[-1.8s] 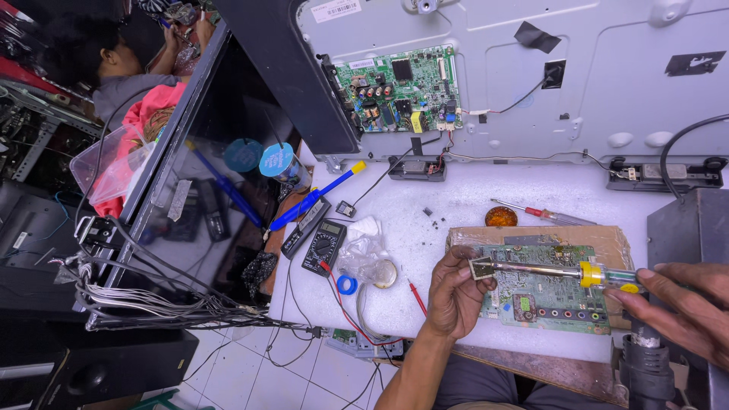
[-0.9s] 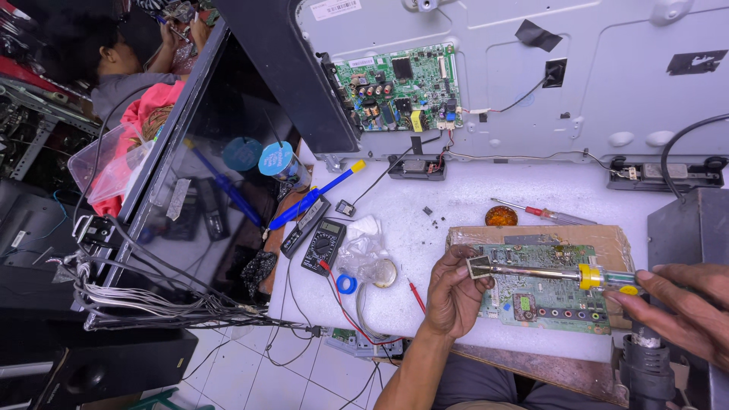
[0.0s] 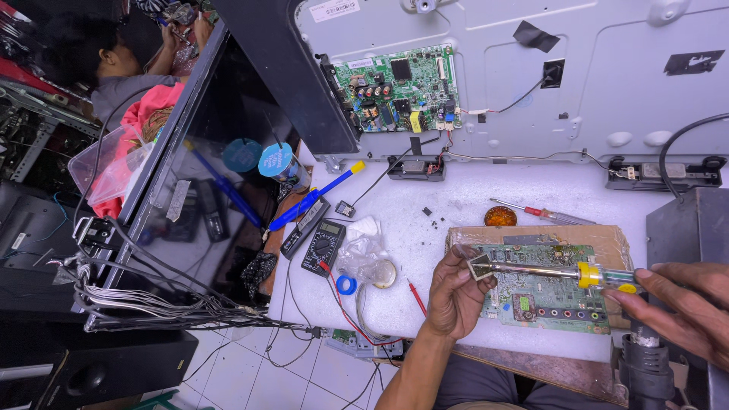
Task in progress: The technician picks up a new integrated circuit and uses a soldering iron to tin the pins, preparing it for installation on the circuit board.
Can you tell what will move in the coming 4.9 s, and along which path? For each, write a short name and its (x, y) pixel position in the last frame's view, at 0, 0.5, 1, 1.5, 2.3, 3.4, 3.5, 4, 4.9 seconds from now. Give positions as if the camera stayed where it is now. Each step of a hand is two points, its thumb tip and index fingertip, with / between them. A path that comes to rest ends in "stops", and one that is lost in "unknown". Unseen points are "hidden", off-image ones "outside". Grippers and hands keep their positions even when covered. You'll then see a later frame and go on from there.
left hand: (471, 277)/(471, 261) (469, 280)/(465, 263) (471, 281)/(464, 263) (469, 279)/(463, 261) (467, 278)/(467, 243) (463, 277)/(463, 261) (463, 277)/(462, 262) (461, 276)/(463, 262) (462, 276)/(468, 258)
right hand: (646, 315)/(611, 286) (649, 316)/(607, 294) (646, 311)/(607, 295) (650, 313)/(607, 294) (643, 307)/(610, 293) (633, 324)/(639, 274) (641, 317)/(625, 282) (627, 324)/(641, 274) (629, 317)/(645, 273)

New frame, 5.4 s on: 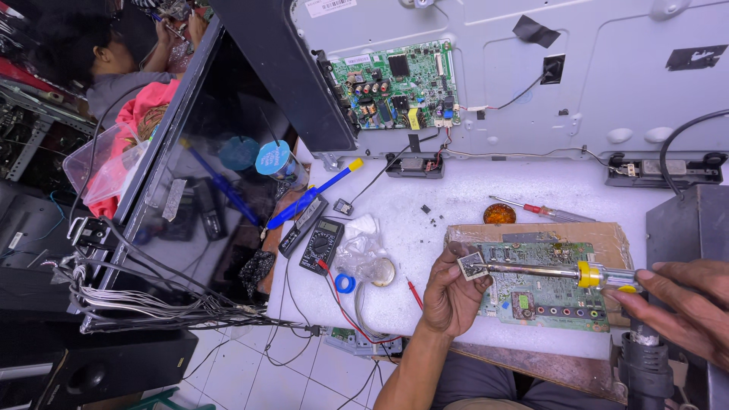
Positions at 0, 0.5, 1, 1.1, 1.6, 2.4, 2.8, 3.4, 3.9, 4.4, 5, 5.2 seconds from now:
right hand: (636, 307)/(623, 280) (630, 315)/(642, 273) (636, 311)/(629, 278) (661, 310)/(609, 294) (650, 307)/(613, 288) (628, 319)/(641, 272) (633, 323)/(643, 271) (638, 319)/(631, 271) (630, 321)/(637, 271) (645, 315)/(618, 278) (648, 309)/(609, 289) (637, 319)/(619, 279)

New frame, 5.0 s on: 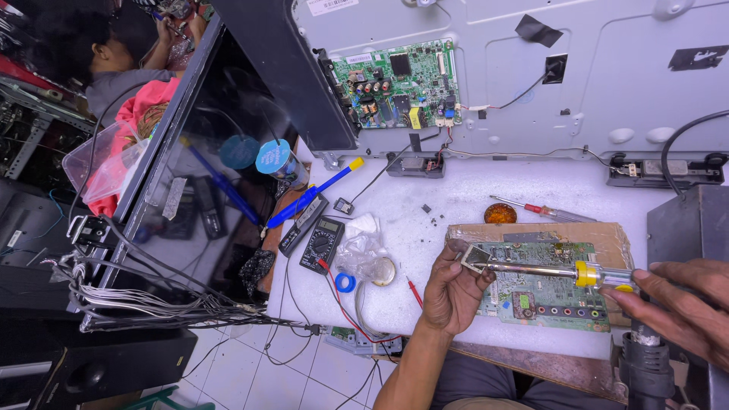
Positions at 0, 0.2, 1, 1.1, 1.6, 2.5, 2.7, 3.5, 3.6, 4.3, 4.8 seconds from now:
soldering iron with yellow collar: (585, 273) (589, 275) (587, 276) (588, 276) (589, 276) (589, 279) (590, 278) (587, 275) (589, 276) (596, 252) (566, 240)
square integrated circuit chip: (476, 259) (476, 260) (475, 259) (473, 258) (473, 258) (472, 261) (472, 261) (472, 255) (472, 256) (421, 212) (420, 227)
left hand: (463, 271)/(465, 257) (462, 271)/(468, 255) (460, 267)/(463, 256) (459, 266)/(462, 256) (456, 271)/(466, 250) (463, 277)/(472, 247) (464, 277)/(472, 246) (465, 274)/(469, 244) (466, 273)/(469, 243) (419, 231)/(416, 204) (416, 244)/(415, 220)
right hand: (650, 310)/(610, 289) (638, 319)/(621, 280) (640, 318)/(620, 278) (639, 317)/(622, 280) (628, 323)/(640, 273) (631, 321)/(629, 279) (629, 327)/(642, 273) (630, 314)/(624, 277) (633, 314)/(622, 282) (644, 293)/(626, 258) (593, 269)/(611, 248)

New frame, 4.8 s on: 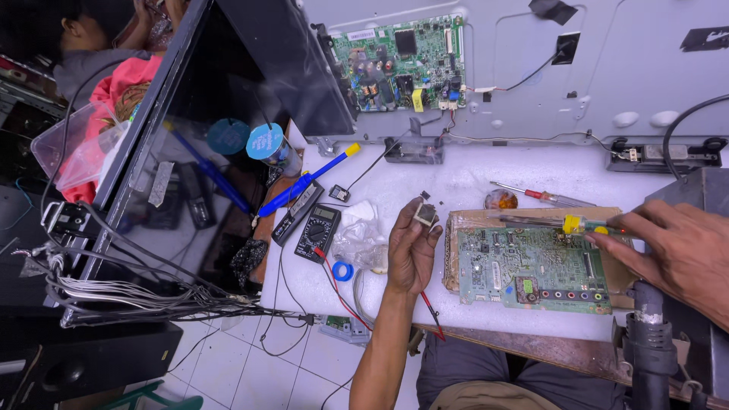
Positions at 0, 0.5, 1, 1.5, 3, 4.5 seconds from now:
soldering iron with yellow collar: (573, 225) (646, 216) (617, 208) (590, 203) (592, 213) (593, 216)
square integrated circuit chip: (425, 214) (423, 220) (422, 218) (431, 222) (479, 221) (478, 227)
left hand: (421, 231)/(419, 207) (414, 230)/(417, 209) (414, 230)/(422, 211) (424, 232)/(432, 213) (468, 231)/(476, 215) (468, 238)/(474, 221)
right hand: (601, 254)/(618, 232) (651, 230)/(644, 215) (644, 220)/(669, 216) (612, 213)/(636, 216) (625, 241)/(644, 212) (628, 247)/(648, 215)

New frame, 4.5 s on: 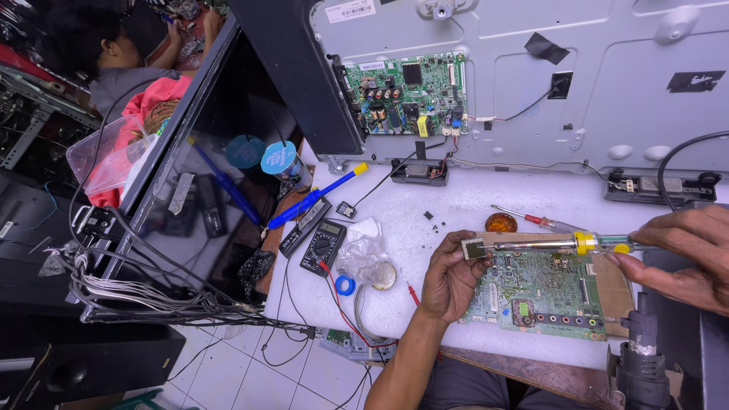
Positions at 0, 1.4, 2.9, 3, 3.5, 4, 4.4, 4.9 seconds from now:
soldering iron with yellow collar: (584, 243) (582, 245) (599, 268) (596, 267) (595, 263) stops
square integrated circuit chip: (474, 248) (475, 244) (512, 271) stops
left hand: (464, 258)/(471, 242) (465, 253)/(470, 237) (495, 297)/(491, 264) (492, 301)/(485, 268) (509, 336)/(467, 262) (506, 335)/(460, 258) (495, 338)/(478, 237) (491, 332)/(480, 237)
right hand: (617, 274)/(636, 244) (609, 272)/(626, 242) (631, 288)/(639, 262) (630, 286)/(636, 263) (627, 275)/(634, 260) (624, 266)/(634, 259) (617, 272)/(627, 251) (604, 270)/(616, 249)

